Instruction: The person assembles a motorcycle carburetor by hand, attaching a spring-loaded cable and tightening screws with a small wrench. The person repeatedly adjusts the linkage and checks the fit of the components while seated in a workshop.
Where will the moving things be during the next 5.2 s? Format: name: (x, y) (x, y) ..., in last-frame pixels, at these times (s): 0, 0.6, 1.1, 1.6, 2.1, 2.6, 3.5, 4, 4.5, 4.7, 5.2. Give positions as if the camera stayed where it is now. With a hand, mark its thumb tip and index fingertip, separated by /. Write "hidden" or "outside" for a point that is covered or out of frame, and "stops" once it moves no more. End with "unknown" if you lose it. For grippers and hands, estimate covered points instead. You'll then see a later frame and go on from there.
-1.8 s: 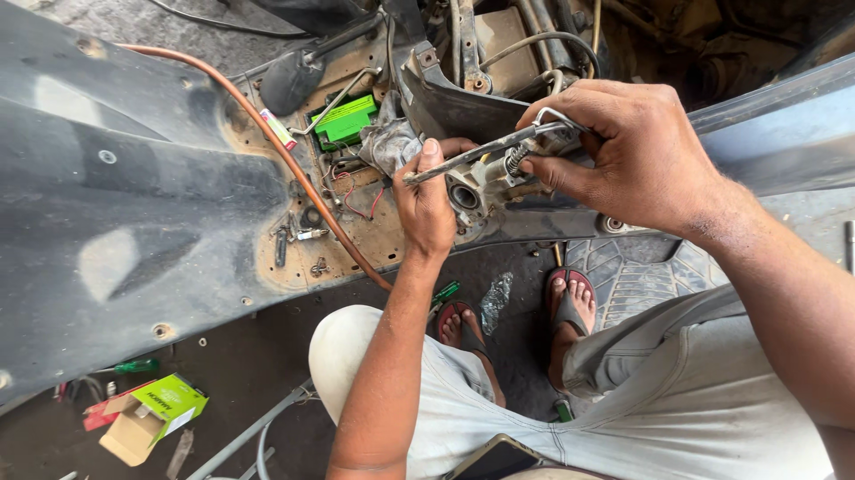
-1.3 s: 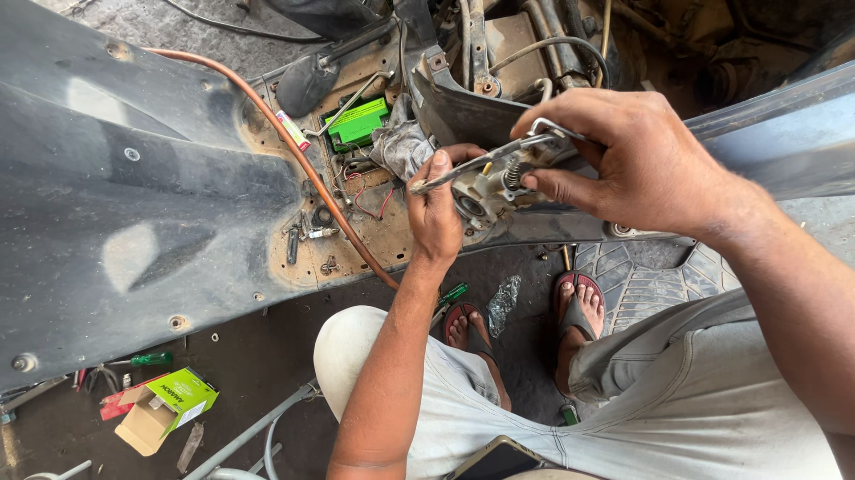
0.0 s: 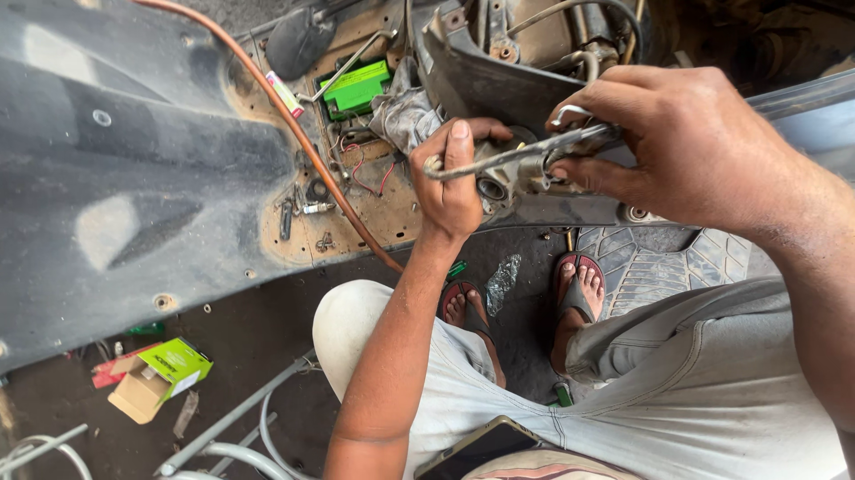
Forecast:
metal carburetor body: (505, 176) (515, 172) (513, 163) (495, 164) (481, 167) (478, 169) (477, 171) (489, 168) (500, 170) (503, 171) (523, 180)
throttle cable assembly with spring, slide and linkage: (572, 147) (578, 148) (578, 135) (563, 133) (543, 143) (538, 146) (533, 150) (543, 149) (552, 154) (555, 153) (583, 145)
small L-shaped hex key: (569, 112) (601, 104) (610, 99) (594, 119) (561, 137) (552, 144) (542, 148) (553, 148) (560, 154) (563, 150) (595, 129)
left hand: (457, 123)/(499, 132) (466, 118)/(512, 130) (456, 117)/(503, 126) (439, 122)/(490, 132) (429, 125)/(475, 135) (427, 125)/(472, 133) (425, 126)/(472, 139) (439, 125)/(483, 143) (453, 126)/(497, 145) (458, 118)/(498, 146) (511, 142)/(520, 164)
right hand: (569, 178)/(572, 118) (570, 164)/(568, 118) (579, 143)/(565, 103) (573, 156)/(554, 100) (570, 164)/(536, 118) (560, 165)/(530, 121) (577, 174)/(522, 120) (578, 174)/(526, 124) (579, 179)/(534, 128) (579, 181)/(537, 130) (597, 171)/(559, 125)

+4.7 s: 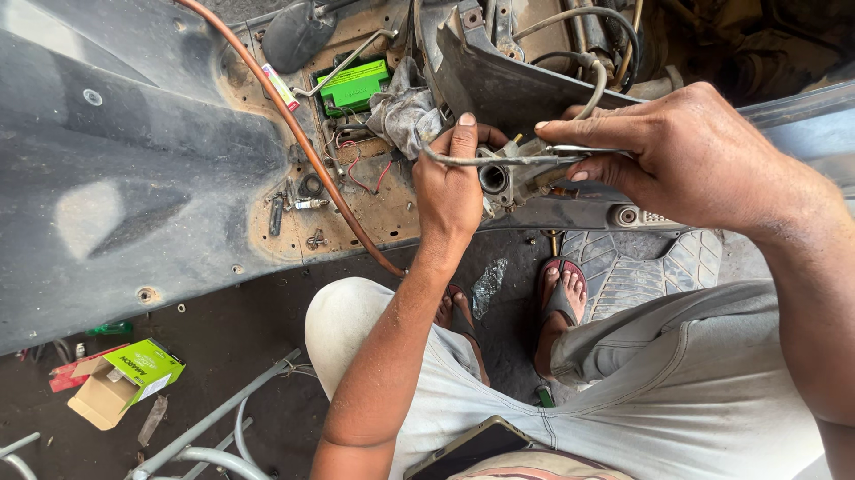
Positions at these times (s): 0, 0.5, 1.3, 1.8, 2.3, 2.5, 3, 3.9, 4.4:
metal carburetor body: (506, 168) (526, 178) (570, 176) (571, 183) (576, 182) (576, 174) (553, 184) (525, 239) (523, 254)
throttle cable assembly with spring, slide and linkage: (561, 151) (588, 144) (613, 120) (619, 126) (623, 126) (617, 119) (605, 124) (560, 157) (579, 167)
small L-shaped hex key: (569, 148) (601, 128) (672, 83) (667, 85) (672, 84) (678, 72) (670, 72) (600, 124) (639, 127)
left hand: (466, 113)/(500, 144) (517, 139)/(522, 162) (564, 127)/(567, 202) (556, 137)/(575, 201) (566, 141)/(575, 180) (568, 140)/(567, 169) (565, 164)/(557, 161) (531, 217)/(527, 193) (539, 251)/(513, 195)
right hand: (583, 179)/(545, 127) (601, 169)/(566, 123) (635, 140)/(611, 101) (633, 144)/(612, 104) (639, 146)/(621, 110) (633, 130)/(620, 89) (605, 131)/(603, 100) (557, 165)/(551, 142) (570, 158)/(572, 114)

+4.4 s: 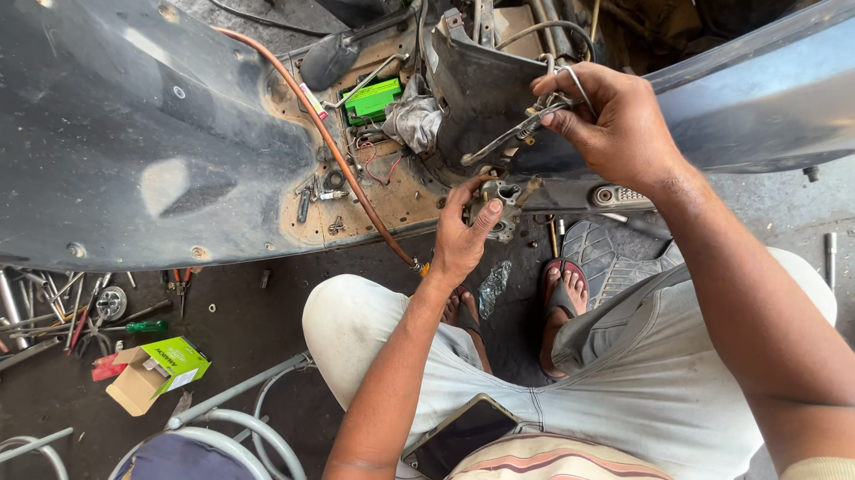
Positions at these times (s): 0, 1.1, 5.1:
metal carburetor body: (502, 204) (473, 182) (429, 196)
throttle cable assembly with spring, slide and linkage: (537, 120) (555, 113) hidden
small L-shaped hex key: (577, 85) (579, 132) (537, 377)
black smartphone: (461, 435) (461, 435) (486, 442)
left hand: (510, 191)/(496, 161) (474, 194)/(467, 155) (378, 143)/(406, 107)
right hand: (530, 114)/(528, 79) (529, 141)/(525, 124) (522, 385)/(528, 395)

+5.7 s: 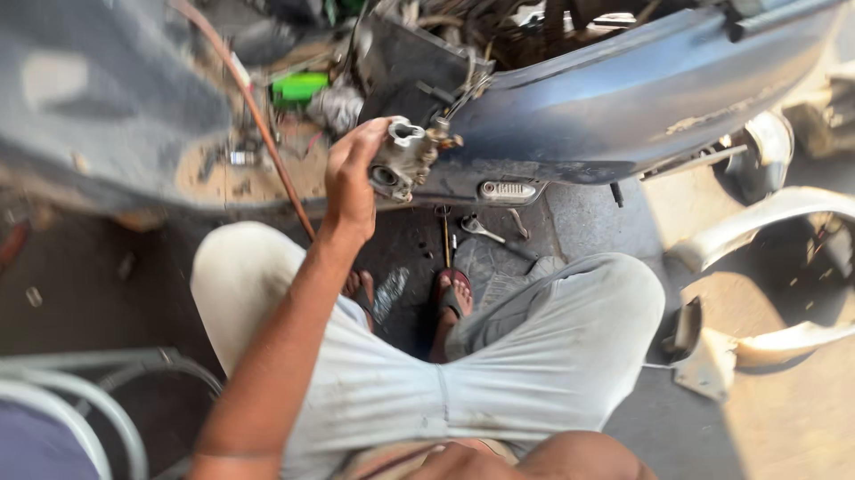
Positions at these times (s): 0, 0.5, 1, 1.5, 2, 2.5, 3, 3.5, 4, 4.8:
metal carburetor body: (403, 160) (430, 82) (444, 115) (425, 139) (437, 135) (439, 131) (427, 117) (403, 105) (390, 94) (395, 99)
small L-shaped hex key: hidden hidden hidden (568, 145) (559, 154) (581, 72) (543, 75) (470, 120) (465, 114) (478, 123)
left hand: (374, 111)/(401, 106) (421, 27)/(450, 21) (433, 84)/(446, 85) (419, 117)/(425, 122) (429, 112)/(436, 119) (429, 105)/(435, 117) (411, 87)/(423, 102) (376, 72)/(405, 79) (352, 66)/(407, 71) (358, 66)/(416, 70)

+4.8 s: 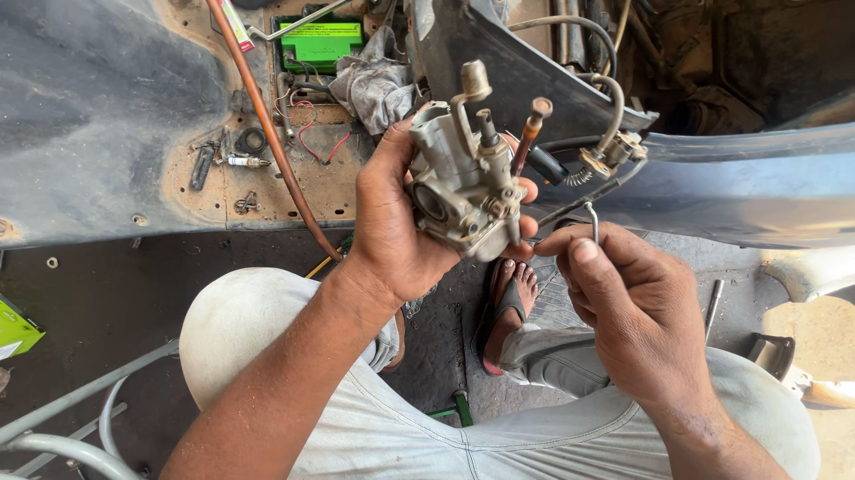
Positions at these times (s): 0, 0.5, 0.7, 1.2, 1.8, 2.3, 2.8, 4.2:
metal carburetor body: (462, 179) (494, 155) (514, 147) (594, 164) (503, 155) (415, 154) (437, 136) (515, 215)
small L-shaped hex key: (594, 227) (634, 228) (632, 225) (655, 189) (693, 206) (706, 285) (821, 191) (609, 218)
left hand: (405, 110)/(505, 130) (438, 114)/(511, 108) (458, 120)/(495, 121) (505, 173)/(556, 129) (524, 204)/(462, 87) (315, 155)/(329, 105) (373, 84)/(424, 53) (508, 147)/(540, 142)
right hand: (580, 244)/(542, 247) (619, 249)/(578, 239) (614, 244)/(578, 236) (631, 199)/(620, 203) (644, 220)/(649, 211) (741, 211)/(711, 224) (726, 168)/(738, 170) (586, 219)/(610, 174)

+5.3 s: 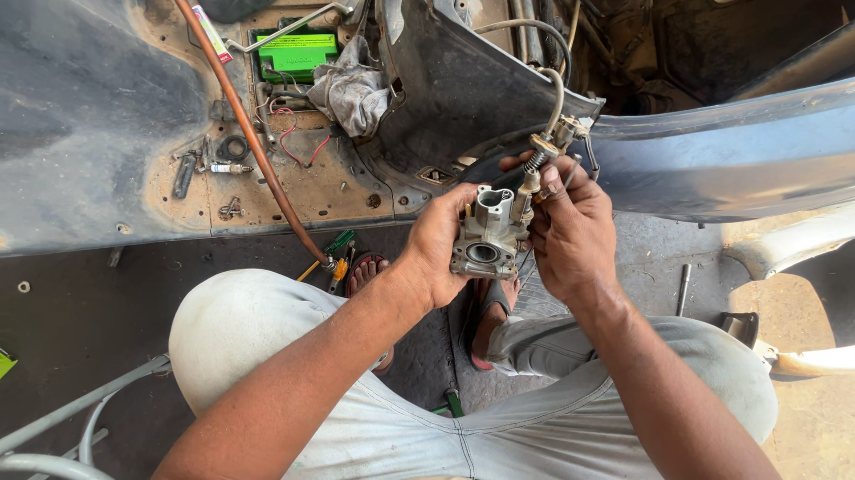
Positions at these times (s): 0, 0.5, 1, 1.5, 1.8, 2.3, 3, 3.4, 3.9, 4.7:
metal carburetor body: (490, 232) (481, 232) (440, 192) (465, 189) (461, 195) (475, 194) (474, 200) (479, 193) stops
throttle cable assembly with spring, slide and linkage: (544, 147) (558, 142) (562, 128) (580, 92) (573, 72) (530, 87) (509, 100) (505, 110) (505, 110) (511, 113)
small L-shaped hex key: (569, 176) (579, 160) (591, 147) (614, 117) (608, 104) (568, 120) (550, 128) (548, 134) (548, 139) (556, 137)
left hand: (476, 184)/(507, 199) (459, 189)/(484, 202) (415, 137)/(466, 149) (454, 140)/(465, 152) (462, 143)/(472, 155) (467, 146)/(477, 166) (468, 153)/(487, 165) (469, 148)/(485, 162) (472, 148)/(490, 160) (478, 142)/(497, 161)
right hand: (547, 166)/(526, 163) (559, 159)/(537, 155) (570, 147)/(544, 144) (595, 120)/(563, 116) (583, 112)/(547, 107) (535, 140)/(513, 123) (513, 145)/(501, 128) (512, 151)/(503, 134) stops

